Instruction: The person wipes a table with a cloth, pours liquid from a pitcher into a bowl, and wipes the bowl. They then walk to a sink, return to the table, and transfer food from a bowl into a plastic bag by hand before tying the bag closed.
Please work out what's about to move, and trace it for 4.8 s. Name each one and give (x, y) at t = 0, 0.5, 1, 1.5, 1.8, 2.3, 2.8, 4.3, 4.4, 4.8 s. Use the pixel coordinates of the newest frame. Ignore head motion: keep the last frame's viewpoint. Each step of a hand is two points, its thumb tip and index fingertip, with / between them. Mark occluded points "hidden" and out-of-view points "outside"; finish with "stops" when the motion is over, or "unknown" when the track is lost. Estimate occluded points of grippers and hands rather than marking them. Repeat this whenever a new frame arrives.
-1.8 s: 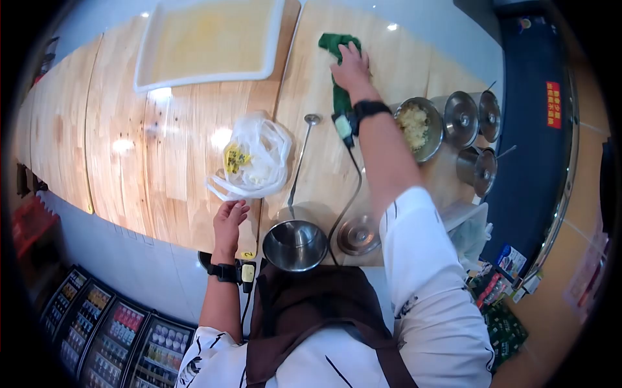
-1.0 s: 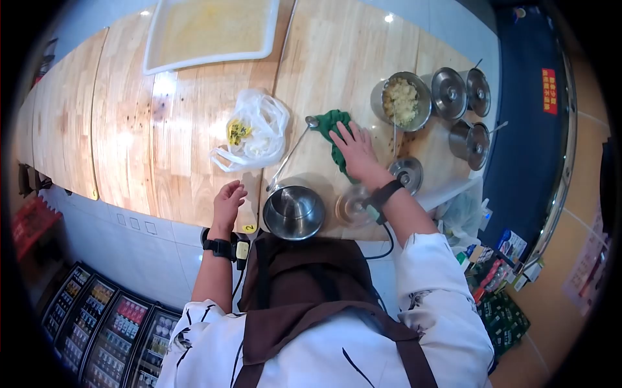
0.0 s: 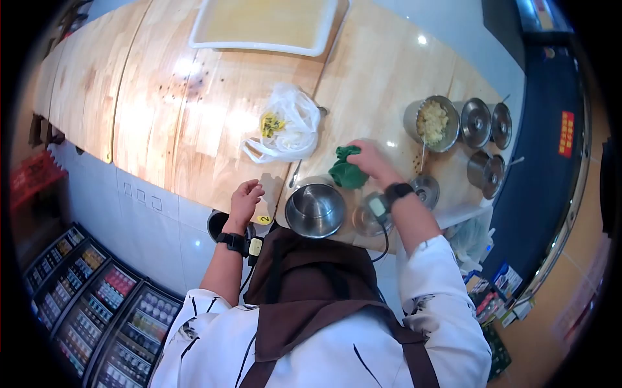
green cloth: (348, 169) (318, 145) (361, 144) stops
knotted plastic bag of greens with yellow label: (472, 238) (472, 238) (472, 238) (472, 238) (471, 238) (506, 286) (449, 273) (428, 297) (429, 299) (422, 289)
left hand: (259, 184)/(258, 179) (271, 195)/(270, 189) (295, 203)/(294, 205) (311, 202)/(307, 187) (323, 233)/(316, 223) (387, 255)/(383, 243) (437, 311)/(464, 301) (446, 299)/(448, 293) (451, 300)/(453, 295) (448, 294)/(449, 285)
right hand: (351, 157)/(347, 146) (319, 132)/(315, 130) (386, 172)/(392, 171) (436, 255)/(441, 252) (468, 255)/(473, 251) (517, 300)/(518, 292) (439, 305)/(445, 295) (467, 322)/(472, 315) (468, 323)/(474, 315) (454, 306)/(463, 294)

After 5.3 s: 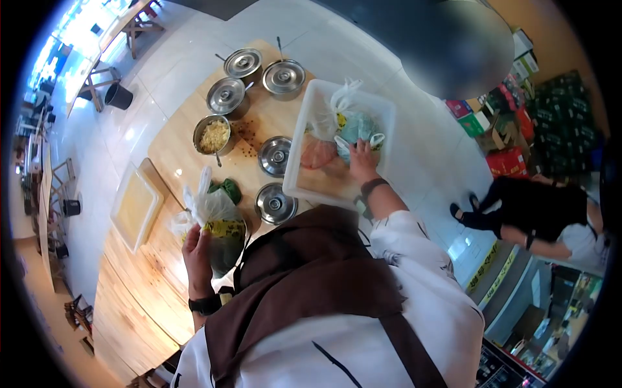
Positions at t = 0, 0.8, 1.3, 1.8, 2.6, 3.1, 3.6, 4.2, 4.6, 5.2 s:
knotted plastic bag of greens with yellow label: (222, 230) (234, 211) (233, 210) (230, 217) (226, 215) (231, 208) (231, 208) (223, 195) (239, 176) (310, 127)
plastic bag of chopped green herbs: (358, 126) (358, 126) (364, 126) (373, 136) (383, 109) (386, 107) (361, 111) (361, 130) (363, 128) (341, 166)
round tied bag of dark greens: (358, 150) (323, 159) (339, 167) stops
left hand: (206, 229)/(208, 219) (219, 205)/(222, 199) (218, 207)/(221, 201) (215, 212)/(217, 206) (209, 212)/(211, 206) (214, 206)/(217, 199) (213, 207)/(216, 201) (190, 202)/(199, 189) (205, 171)/(216, 161) (328, 154)/(329, 124)
right hand: (355, 158)/(353, 142) (317, 162)/(316, 153) (359, 135)/(363, 126) (381, 122)/(379, 126) (411, 104)/(389, 95) (416, 103)/(396, 93) (384, 106)/(371, 103) (379, 119)/(364, 116) (383, 121)/(368, 116) (350, 154)/(347, 141)

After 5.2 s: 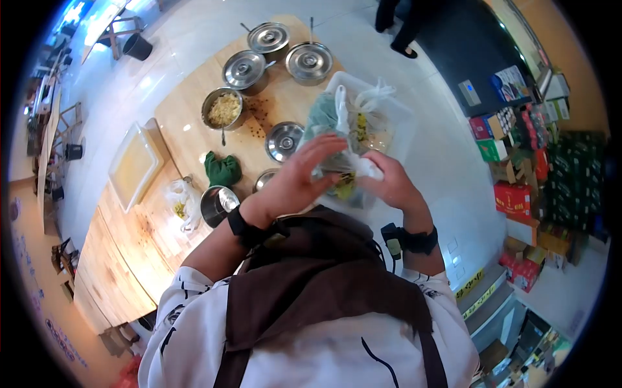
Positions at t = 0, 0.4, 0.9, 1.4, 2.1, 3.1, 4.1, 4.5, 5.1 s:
plastic bag of chopped green herbs: (348, 182) (299, 192) (275, 191) (261, 201) (230, 234) (242, 206) (225, 183) (247, 211) (246, 218)
left hand: (337, 177)/(346, 144) (275, 187)/(270, 163) (241, 194)/(237, 181) (216, 212)/(216, 206) (225, 235)/(217, 209) (203, 208)/(215, 201) (173, 234)/(172, 221) (188, 240)/(192, 228) (194, 247)/(199, 234)
right hand: (361, 177)/(361, 160) (287, 185)/(278, 162) (246, 190)/(248, 166) (229, 206)/(229, 185) (216, 230)/(216, 218) (226, 198)/(225, 191) (216, 193)/(210, 184) (225, 191)/(219, 184) (236, 208)/(232, 192)

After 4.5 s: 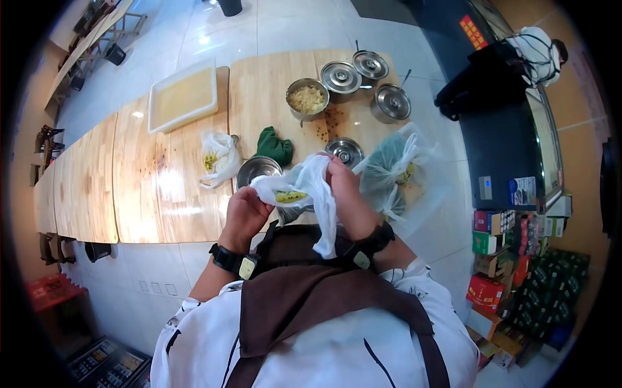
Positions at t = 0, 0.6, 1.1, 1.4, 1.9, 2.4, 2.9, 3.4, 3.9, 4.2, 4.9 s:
knotted plastic bag of greens with yellow label: (388, 161) (388, 161) (388, 161) (388, 161) (388, 161) (388, 161) (388, 161) (386, 161) (353, 180) (356, 181) (312, 177)
plastic bag of chopped green herbs: (296, 192) (290, 199) (279, 217) (271, 217) (261, 209) (271, 191) (326, 144) (349, 133) stops
left hand: (251, 183)/(265, 174) (252, 193)/(261, 185) (212, 202)/(231, 190) (205, 205)/(221, 192) (191, 189)/(212, 178) (253, 193)/(258, 162) (278, 170)/(281, 158) (333, 164)/(334, 159) (368, 172)/(381, 151) (361, 168)/(358, 161) (302, 172)/(302, 166)
right hand: (324, 158)/(320, 150) (313, 179)/(312, 165) (286, 174)/(277, 180) (259, 185)/(262, 175) (261, 179)/(256, 167) (247, 186)/(254, 145) (345, 124)/(349, 118) (394, 169)/(403, 170) (382, 170)/(387, 159) (387, 161)/(395, 148) (320, 169)/(326, 158)

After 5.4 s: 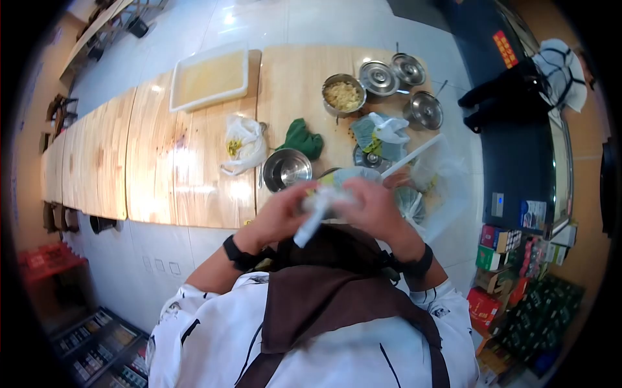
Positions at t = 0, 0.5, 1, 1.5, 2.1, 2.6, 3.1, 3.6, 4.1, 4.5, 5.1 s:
knotted plastic bag of greens with yellow label: (340, 189) (311, 213) (272, 224) (274, 213) (282, 206) (257, 220) (266, 210) (267, 201) (263, 205) (260, 186) (261, 192)
empty stainless steel pot: (287, 171) (287, 171) (287, 173) (240, 38) hidden (289, 160) (282, 181) (280, 195) (275, 226) stops
left hand: (313, 209)/(319, 191) (290, 232)/(290, 226) (245, 237)/(249, 235) (260, 250)/(272, 230) (263, 247)/(269, 234) (249, 245)/(251, 233) (247, 237)/(247, 228) (243, 197)/(234, 180) (244, 195)/(243, 193) (243, 195)/(236, 188) (235, 188)/(241, 185)
right hand: (349, 192)/(356, 186) (330, 219)/(332, 211) (302, 172)/(307, 178) (279, 42)/(283, 54) unknown

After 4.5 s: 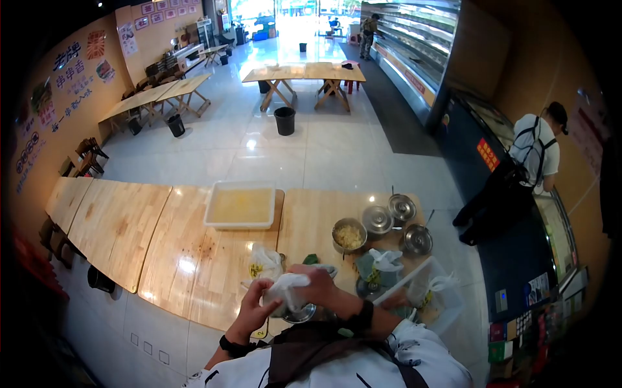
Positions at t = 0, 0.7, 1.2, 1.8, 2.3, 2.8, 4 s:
knotted plastic bag of greens with yellow label: (288, 294) (288, 299) (297, 309) (297, 303) (299, 304) (303, 303) (316, 297)
left hand: (280, 294)/(276, 289) (275, 289)/(279, 288) (286, 292)/(286, 290) (286, 289)/(286, 285) (292, 289)/(291, 282) (300, 290)/(301, 281) (307, 291)/(311, 280)
right hand: (292, 278)/(293, 274) (298, 276)/(294, 266) (293, 284)/(293, 278) (290, 290)/(286, 276) (296, 287)/(292, 280) (301, 272)/(304, 267) (312, 278)/(310, 273)

